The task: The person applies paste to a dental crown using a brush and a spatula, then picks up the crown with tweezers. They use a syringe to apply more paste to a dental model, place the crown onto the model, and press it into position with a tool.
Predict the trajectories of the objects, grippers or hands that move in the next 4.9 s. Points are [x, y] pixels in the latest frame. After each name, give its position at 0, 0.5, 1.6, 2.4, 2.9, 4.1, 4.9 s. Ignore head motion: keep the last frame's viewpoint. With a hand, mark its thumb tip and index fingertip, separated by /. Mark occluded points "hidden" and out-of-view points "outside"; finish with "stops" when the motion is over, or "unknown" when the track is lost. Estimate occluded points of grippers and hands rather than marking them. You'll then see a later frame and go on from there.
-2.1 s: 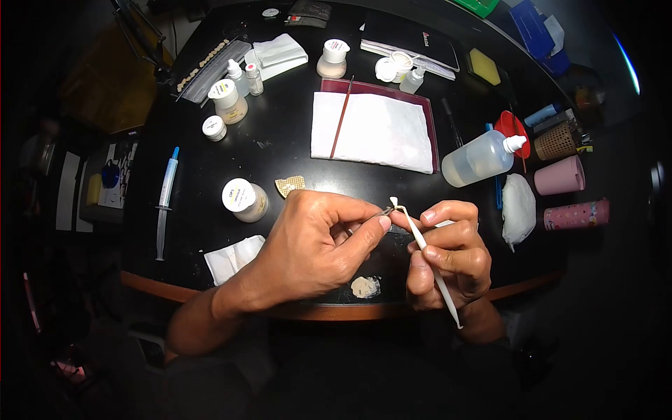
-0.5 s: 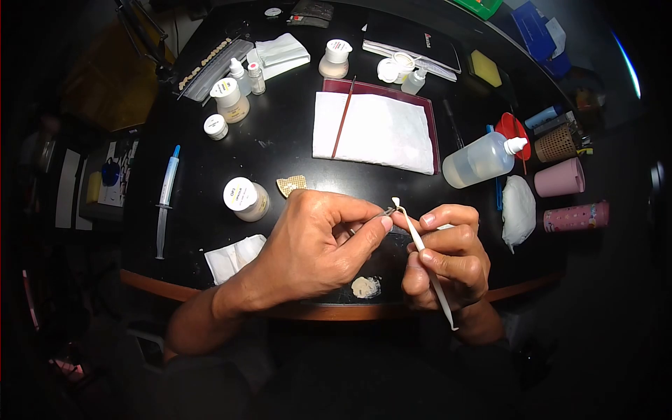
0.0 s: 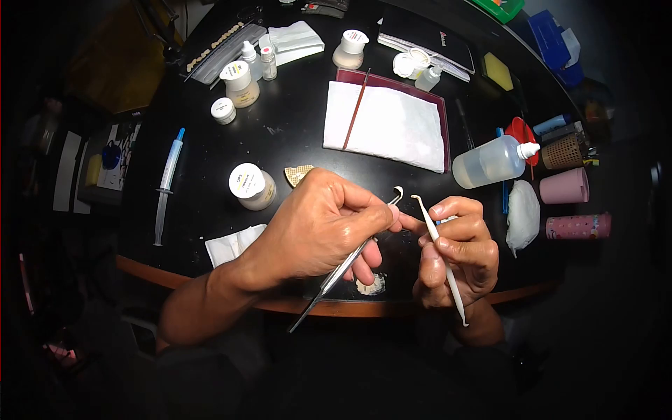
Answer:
white double-ended spatula tool: [442, 257] [439, 249] [406, 285] [369, 294] [448, 286] [424, 278] [404, 283]
metal tweezers: [344, 265] [343, 289] [333, 263] [364, 251] [408, 240] [395, 221] [363, 170]
small dental crown: [399, 190] [398, 188] [389, 173] [391, 172] [398, 160] [382, 135] [348, 113]
left hand: [391, 209]/[391, 234] [383, 211]/[389, 216] [384, 196]/[384, 211] [398, 197]/[388, 215] [392, 196]/[407, 207] [392, 194]/[399, 190] [374, 197]/[367, 175]
right hand: [424, 240]/[439, 239] [422, 237]/[436, 229] [364, 314]/[378, 300] [354, 302]/[363, 306] [398, 298]/[418, 302] [383, 289]/[400, 288] [357, 295]/[386, 283]

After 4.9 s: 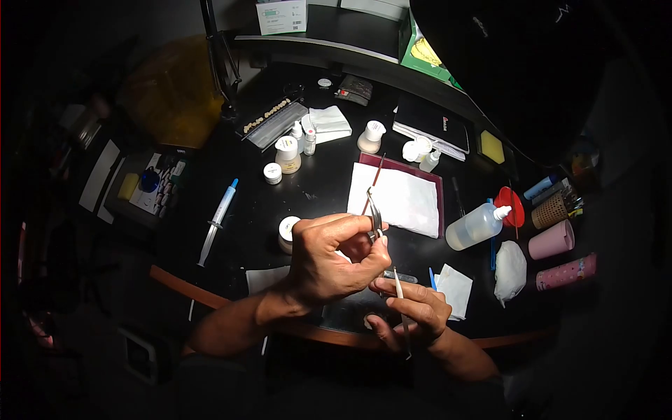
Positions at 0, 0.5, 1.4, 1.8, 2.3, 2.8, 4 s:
white double-ended spatula tool: [401, 304] [421, 291] [450, 268] [451, 268] [444, 277] [426, 309] [430, 327]
metal tweezers: [377, 226] [384, 232] [397, 255] [396, 255] [391, 242] [347, 195] [249, 330]
small dental crown: [371, 190] [382, 210] [409, 243] [407, 243] [400, 227] [358, 160] [247, 291]
left hand: [383, 242]/[379, 229] [381, 244]/[383, 229] [379, 260]/[383, 251] [376, 260]/[383, 252] [374, 251]/[378, 244] [347, 213]/[351, 206] [269, 334]/[247, 314]
right hand: [366, 317]/[388, 301] [385, 292]/[410, 274] [418, 261]/[439, 244] [419, 261]/[438, 244] [431, 262]/[433, 249] [424, 305]/[417, 286] [491, 305]/[493, 299]

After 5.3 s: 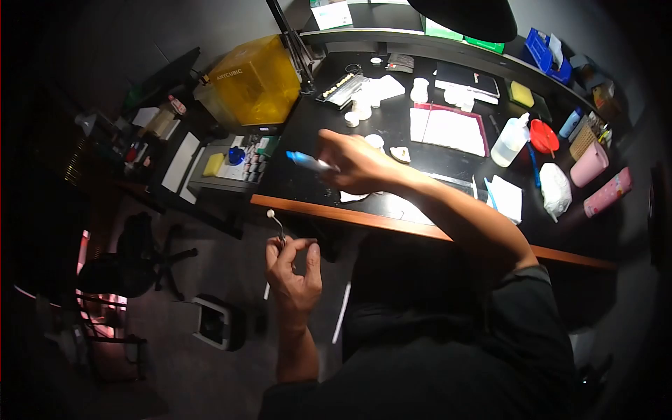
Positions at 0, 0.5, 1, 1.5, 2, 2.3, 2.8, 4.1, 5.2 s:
metal tweezers: [281, 237] [379, 191] [374, 180] [346, 164] [347, 126] [345, 108] [393, 115] [400, 128] [401, 130]
small dental crown: [271, 213] [376, 167] [366, 157] [349, 145] [349, 105] [349, 90] [401, 96] [412, 114] [412, 118]
paste syringe with blue label: [318, 166] [445, 236] [442, 218] [456, 149] [441, 156] [434, 158] [441, 164] [440, 173] [442, 177]
small blue syringe cap: [291, 155] [415, 223] [399, 207] [384, 195] [371, 184] [365, 179] stops
powder jar with white lid: [374, 143] [374, 143] [374, 143] [374, 143] [373, 148] [363, 131] stops
beige honeycomb stand with peg: [400, 154] [400, 154] [400, 154] [400, 154] [400, 154] [400, 154] [402, 158] [407, 164] [409, 165]
left hand: [317, 247]/[313, 243] [414, 211]/[399, 215] [399, 195]/[392, 205] [372, 177]/[356, 182] [382, 151]/[365, 130] [373, 133]/[362, 114] [394, 147]/[396, 141] [401, 155]/[404, 149] [399, 156]/[404, 149]
right hand: [324, 177]/[323, 159] [458, 247]/[446, 230] [458, 227]/[458, 213] [461, 158]/[463, 141] [448, 160]/[449, 148] [444, 158]/[444, 150] [448, 161]/[447, 154] [444, 166]/[443, 158] [445, 168]/[445, 162]

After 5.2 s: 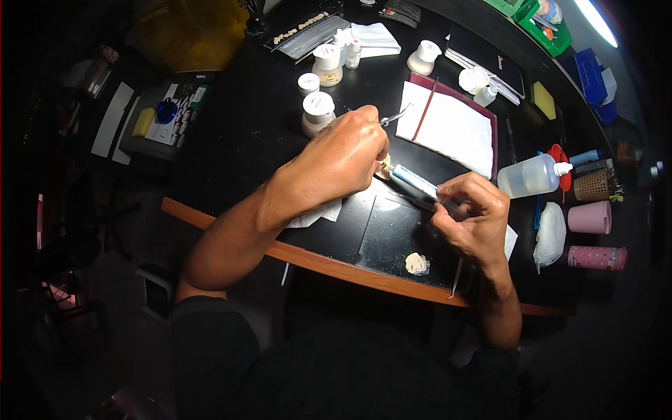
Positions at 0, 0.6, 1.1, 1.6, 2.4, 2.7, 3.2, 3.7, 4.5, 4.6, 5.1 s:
metal tweezers: [385, 122] [386, 121] [386, 122] [384, 122] [403, 110] [484, 132] [479, 172] [496, 173] [484, 182] stops
small dental crown: [410, 106] [409, 106] [409, 107] [409, 106] [425, 77] [502, 94] [501, 117] [507, 126] [485, 144] stops
paste syringe with blue label: [426, 188] [426, 186] [425, 186] [424, 188] [431, 171] [425, 176] [438, 187] stops
beige honeycomb stand with peg: [384, 168] [383, 168] [384, 168] [383, 168] [380, 165] [379, 166] [378, 166] [378, 166] [383, 167] [382, 166] [406, 153]
left hand: [374, 162]/[383, 152] [377, 164]/[382, 151] [376, 164]/[381, 152] [376, 164]/[382, 151] [402, 173]/[406, 163] [470, 221]/[480, 197] [486, 264]/[494, 233] [368, 180]/[385, 152] [371, 177]/[374, 156] [371, 178]/[369, 156] [405, 170]/[392, 141]
right hand: [440, 205]/[444, 197] [441, 205]/[445, 197] [442, 206]/[447, 199] [439, 206]/[442, 197] [444, 185]/[450, 176] [435, 213]/[436, 193] [444, 230]/[443, 193] [495, 191]/[474, 203] [496, 194]/[466, 216] stops

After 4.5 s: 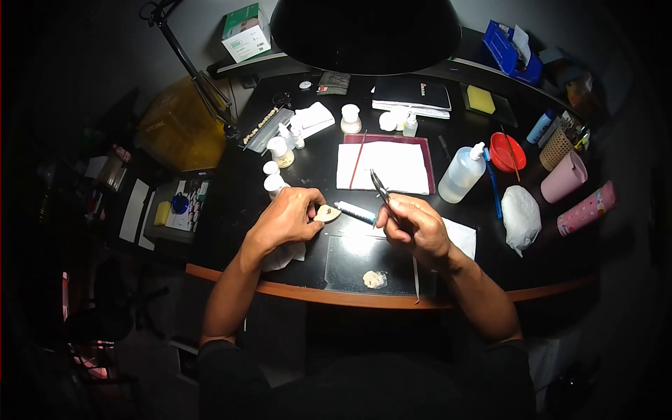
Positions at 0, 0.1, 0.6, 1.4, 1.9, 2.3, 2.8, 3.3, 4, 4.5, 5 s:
metal tweezers: [383, 195] [385, 197] [386, 198] [368, 205] [367, 204] [368, 203] [367, 196] [367, 195] [368, 198] [369, 198] [392, 193]
small dental crown: [372, 169] [372, 169] [376, 167] [353, 193] [353, 192] [351, 192] [350, 187] [351, 188] [349, 190] [348, 191] [344, 186]
beige honeycomb stand with peg: [328, 213] [326, 213] [328, 197] [346, 203] [346, 202] [344, 202] [346, 200] [348, 199] [349, 202] [349, 203] [344, 198]
left hand: [319, 223]/[320, 208] [318, 223]/[316, 208] [330, 209]/[315, 193] [355, 219]/[332, 207] [354, 218]/[333, 205] [354, 215]/[332, 205] [357, 207]/[333, 203] [360, 205]/[335, 203] [363, 207]/[336, 206] [363, 209]/[337, 206] [358, 207]/[336, 201]
right hand: [397, 200]/[380, 225] [397, 200]/[380, 226] [399, 200]/[381, 225] [367, 215]/[372, 224] [368, 215]/[372, 223] [369, 213]/[375, 222] [370, 201]/[381, 219] [368, 200]/[386, 221] [370, 202]/[385, 224] [371, 202]/[386, 225] [399, 200]/[402, 207]

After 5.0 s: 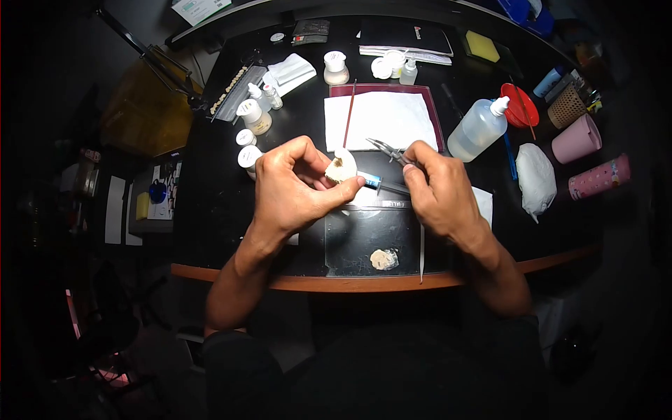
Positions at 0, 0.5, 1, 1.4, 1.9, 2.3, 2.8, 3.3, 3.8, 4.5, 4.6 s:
white double-ended spatula tool: [422, 248] [422, 248] [422, 248] [403, 245] [424, 196] [390, 283] [384, 281] [387, 279] [387, 280] [382, 286] [382, 286]
metal tweezers: [401, 157] [429, 176] [430, 177] [420, 181] stops
small dental crown: [339, 153] [341, 152] [334, 146] [330, 141] [333, 147] [343, 151] stops
beige honeycomb stand with peg: [340, 168] [345, 165] [334, 159] [329, 154] [331, 163] [336, 164] stops
left hand: [360, 179]/[329, 173] [348, 180]/[331, 167] [341, 175]/[315, 159] [340, 169]/[319, 139] [346, 178]/[331, 146] [352, 181]/[347, 156] [348, 179]/[345, 152] [347, 179]/[347, 148] [342, 177]/[349, 146] [341, 182]/[350, 146] [341, 184]/[350, 147]
right hand: [410, 165]/[412, 173] [441, 179]/[445, 179] [438, 183]/[441, 177] [437, 241]/[417, 239] [441, 198]/[443, 187] [412, 278]/[410, 273] [408, 273]/[405, 271] [410, 274]/[407, 273] [410, 274]/[406, 272] [404, 288]/[396, 283] [405, 288]/[397, 283]

